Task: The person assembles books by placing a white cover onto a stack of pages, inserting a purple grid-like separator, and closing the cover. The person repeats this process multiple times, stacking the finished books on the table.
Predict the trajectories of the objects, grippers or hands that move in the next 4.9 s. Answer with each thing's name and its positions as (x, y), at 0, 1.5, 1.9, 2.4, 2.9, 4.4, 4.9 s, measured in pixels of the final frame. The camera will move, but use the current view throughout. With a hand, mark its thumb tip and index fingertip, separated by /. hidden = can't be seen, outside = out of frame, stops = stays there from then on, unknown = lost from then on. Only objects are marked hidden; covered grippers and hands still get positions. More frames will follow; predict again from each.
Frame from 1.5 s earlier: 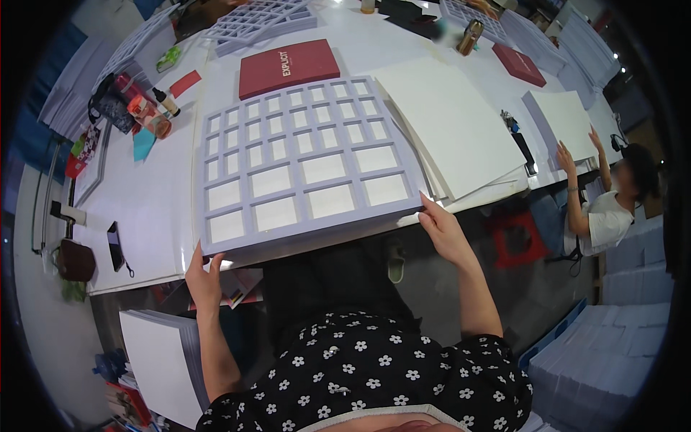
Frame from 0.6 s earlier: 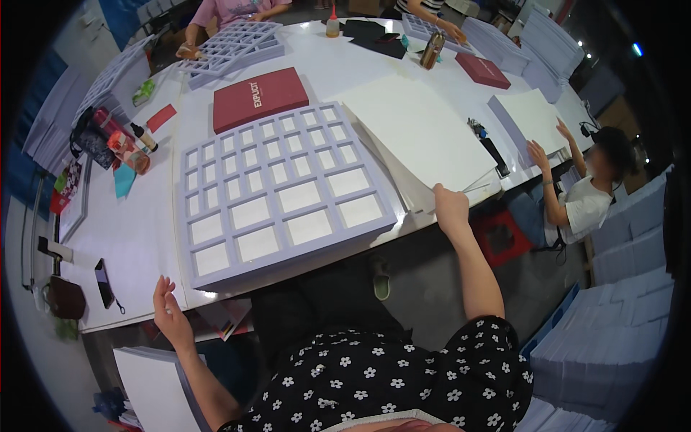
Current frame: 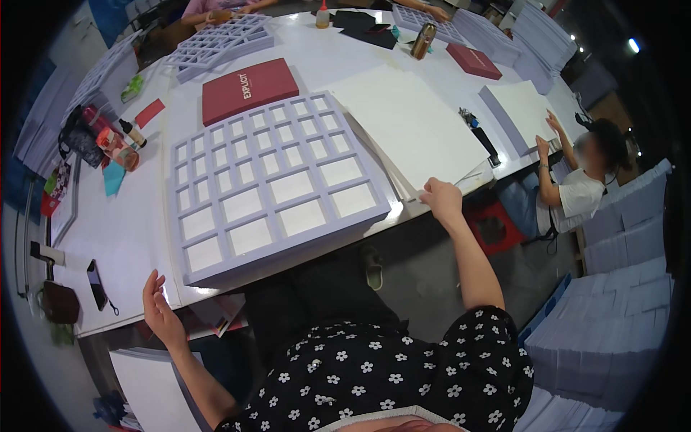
white cover sheet: (408, 127) (400, 70) (243, 145) (256, 160) (262, 166) (238, 189) (235, 201)
left hand: (153, 291)/(153, 272) (149, 274)/(156, 257) (118, 245)/(151, 220) (166, 248)/(156, 225) (171, 250)/(161, 229) (184, 252)/(170, 229) (180, 247)/(174, 225)
right hand: (423, 193)/(430, 190) (457, 155)/(453, 150) (402, 157)/(394, 143) (378, 187)/(376, 159) (376, 197)/(374, 168) (354, 245)/(341, 220) (355, 239)/(344, 217)

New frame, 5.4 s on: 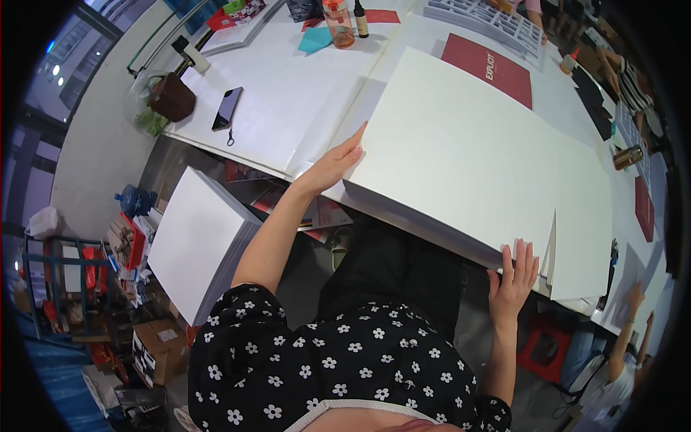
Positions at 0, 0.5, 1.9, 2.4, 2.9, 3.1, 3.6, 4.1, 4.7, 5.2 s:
white cover sheet: (459, 159) (466, 157) (456, 154) (454, 157) (453, 164) (446, 153) (451, 157) (468, 157) stops
purple grid separator: (484, 18) (484, 18) (484, 18) (484, 18) (484, 18) (484, 18) (484, 18) (484, 18) (484, 18) (485, 66)
left hand: (365, 147)/(369, 123) (354, 148)/(358, 126) (353, 153)/(358, 123) (366, 157)/(367, 126) (369, 158)/(371, 127) (370, 158)/(369, 127) (358, 189)/(353, 160) (345, 183)/(349, 165) (338, 171)/(333, 145) (333, 149)/(322, 130)
right hand: (496, 269)/(509, 246) (511, 268)/(535, 254) (544, 148)/(544, 151) (536, 134)/(548, 129) (405, 82)/(412, 63) (398, 111)/(397, 84) (495, 238)/(501, 203) (549, 260)/(541, 251) (555, 251)/(559, 243) (525, 102)/(527, 71)

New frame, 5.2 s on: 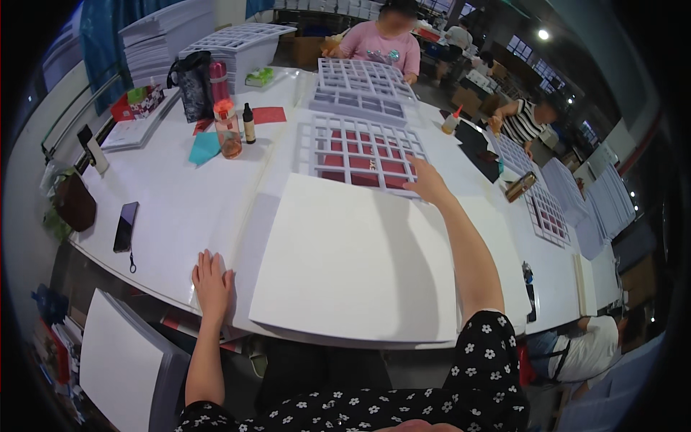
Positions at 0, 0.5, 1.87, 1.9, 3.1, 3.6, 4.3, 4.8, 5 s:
purple grid separator: (365, 153) (369, 158) (351, 247) (351, 245) (360, 251) (360, 251) (360, 251) hidden hidden
white cover sheet: (499, 254) (499, 254) (499, 254) (499, 254) (480, 265) (482, 268) (478, 207) (366, 222) (371, 225)
right hand: (407, 188)/(407, 156) (383, 202)/(371, 168) (407, 324)/(423, 288) (426, 319)/(445, 287) (460, 336)/(476, 323) (488, 336)/(492, 339) (496, 301)/(495, 299) (472, 315)/(470, 290) (477, 306)/(480, 289)

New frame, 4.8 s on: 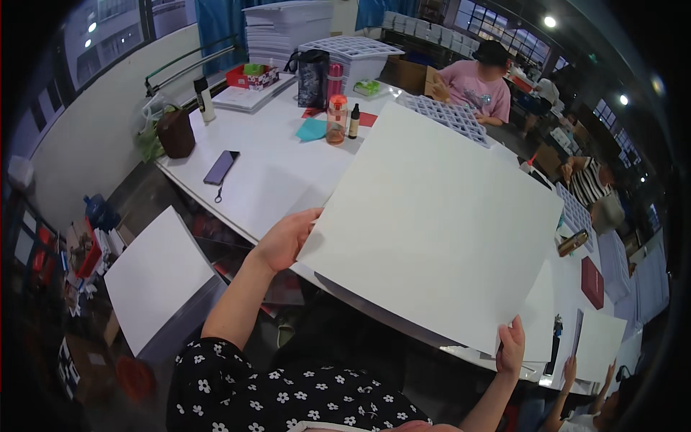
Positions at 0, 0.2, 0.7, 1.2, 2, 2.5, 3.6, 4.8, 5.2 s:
white cover sheet: (437, 221) (442, 228) (443, 246) (443, 249) (435, 245) (426, 246) (425, 250) (416, 254) (424, 253)
left hand: (312, 210)/(335, 211) (337, 230)/(342, 210) (339, 224)/(342, 206) (344, 219)/(347, 202) (346, 224)/(351, 205) (343, 229)/(348, 207) (337, 233)/(341, 213) unknown
right hand: (502, 326)/(506, 305) (508, 323)/(515, 310) (483, 328)/(495, 307) (480, 328)/(492, 311) (441, 343)/(467, 316) (436, 346)/(449, 318) (434, 344)/(449, 317) (482, 242)/(491, 242) (482, 240)/(497, 232)

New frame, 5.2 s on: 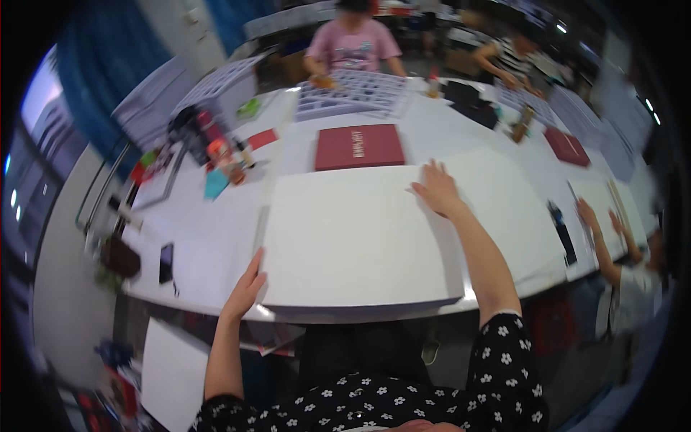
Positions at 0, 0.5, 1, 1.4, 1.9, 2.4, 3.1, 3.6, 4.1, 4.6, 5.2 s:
white cover sheet: (362, 235) (342, 243) (335, 248) (333, 250) (356, 243) stops
left hand: (265, 276)/(262, 251) (271, 276)/(269, 252) (272, 273)/(268, 251) (272, 289)/(267, 266) (347, 335)/(341, 299) (225, 256)/(219, 245) (249, 265)/(246, 268) (254, 268)/(245, 261) (256, 270)/(248, 262) stops
right hand: (415, 185)/(427, 167) (306, 200)/(311, 174) (316, 224)/(305, 200) (376, 328)/(364, 285) (420, 321)/(446, 287) (450, 265)/(449, 253) (446, 271)/(454, 252) (447, 272)/(453, 254) (445, 272)/(452, 253) (444, 271)/(451, 252) (481, 209)/(482, 200)

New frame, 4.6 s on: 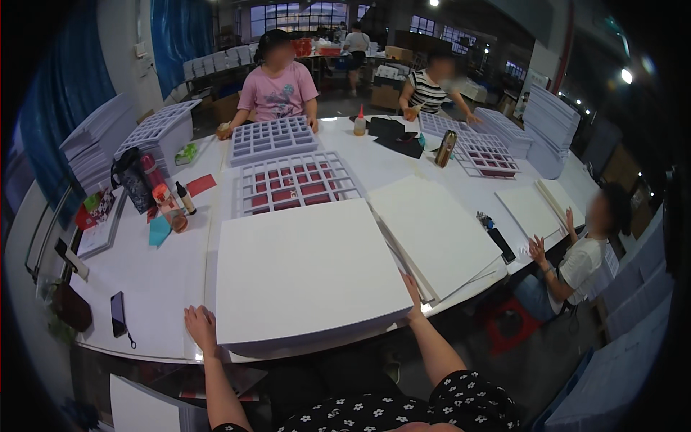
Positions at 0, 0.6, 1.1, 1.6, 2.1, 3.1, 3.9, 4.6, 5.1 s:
purple grid separator: (295, 184) (295, 184) (289, 183) (290, 185) (298, 184) (281, 205) (301, 260) (312, 267) (313, 268)
left hand: (209, 315)/(200, 307) (212, 316)/(203, 308) (212, 314)/(205, 307) (209, 318)/(203, 309) (210, 317)/(204, 308) (216, 311)/(208, 304) (212, 321)/(215, 314) (228, 345)/(210, 325) (224, 345)/(213, 333)
right hand: (389, 291)/(392, 273) (414, 229)/(413, 222) (322, 200)/(313, 177) (317, 205)/(297, 195) (311, 207)/(299, 197) (364, 280)/(330, 236) (335, 324)/(313, 288) (404, 321)/(414, 290) (403, 313)/(410, 294)

